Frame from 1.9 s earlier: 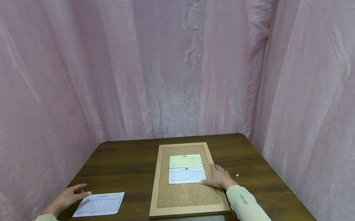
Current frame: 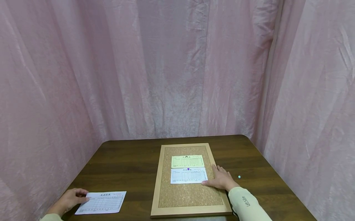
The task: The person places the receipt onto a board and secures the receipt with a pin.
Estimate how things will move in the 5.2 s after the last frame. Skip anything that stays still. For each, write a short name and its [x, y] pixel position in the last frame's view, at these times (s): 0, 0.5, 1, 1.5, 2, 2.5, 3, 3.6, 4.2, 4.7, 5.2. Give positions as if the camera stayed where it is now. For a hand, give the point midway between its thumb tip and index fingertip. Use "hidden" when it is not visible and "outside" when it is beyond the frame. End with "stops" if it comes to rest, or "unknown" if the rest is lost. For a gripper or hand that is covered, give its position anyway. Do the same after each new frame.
white paper receipt: [101, 203] [102, 202] [102, 198] [108, 189] [115, 176] [125, 170] [136, 165] [146, 166] [156, 168] [165, 171] [173, 177]
left hand: [89, 196] [89, 196] [89, 189] [93, 181] [98, 172] [108, 166] [119, 162] [129, 162] [138, 163] [148, 166] [155, 170]

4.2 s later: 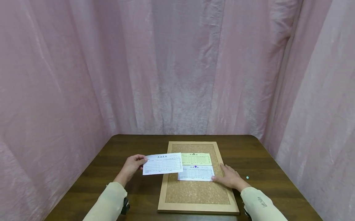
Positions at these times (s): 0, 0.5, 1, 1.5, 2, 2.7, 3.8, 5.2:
white paper receipt: [163, 164] [172, 167] [180, 174] [186, 178] [191, 183] [195, 189] [196, 192] [195, 192]
left hand: [146, 158] [155, 161] [162, 166] [169, 169] [173, 175] [178, 180] [175, 178] [177, 189]
right hand: [215, 169] [215, 165] [214, 166] [213, 170] [209, 176] [206, 186] [207, 190] [207, 190]

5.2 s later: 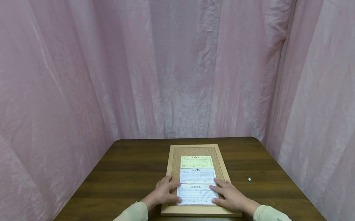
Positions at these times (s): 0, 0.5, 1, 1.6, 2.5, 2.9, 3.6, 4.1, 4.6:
right hand: [209, 192] [209, 192] [211, 192] [216, 193] [227, 180] [231, 174] [245, 166] [250, 169] [250, 174]

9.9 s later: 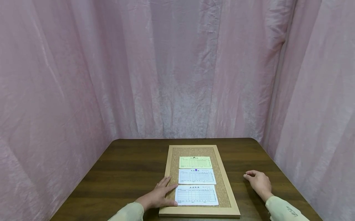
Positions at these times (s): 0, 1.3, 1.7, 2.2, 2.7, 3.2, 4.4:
teal push pin: hidden [238, 174] [232, 173] [227, 173] [223, 173] [218, 175] [206, 179]
right hand: [243, 174] [235, 172] [230, 171] [224, 171] [221, 172] [215, 173] [204, 179]

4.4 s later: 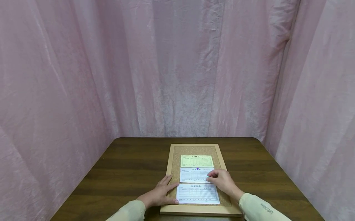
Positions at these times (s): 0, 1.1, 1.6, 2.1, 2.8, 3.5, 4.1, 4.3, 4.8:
teal push pin: [207, 178] [201, 180] [197, 184] stops
right hand: [205, 178] [198, 179] [194, 183] stops

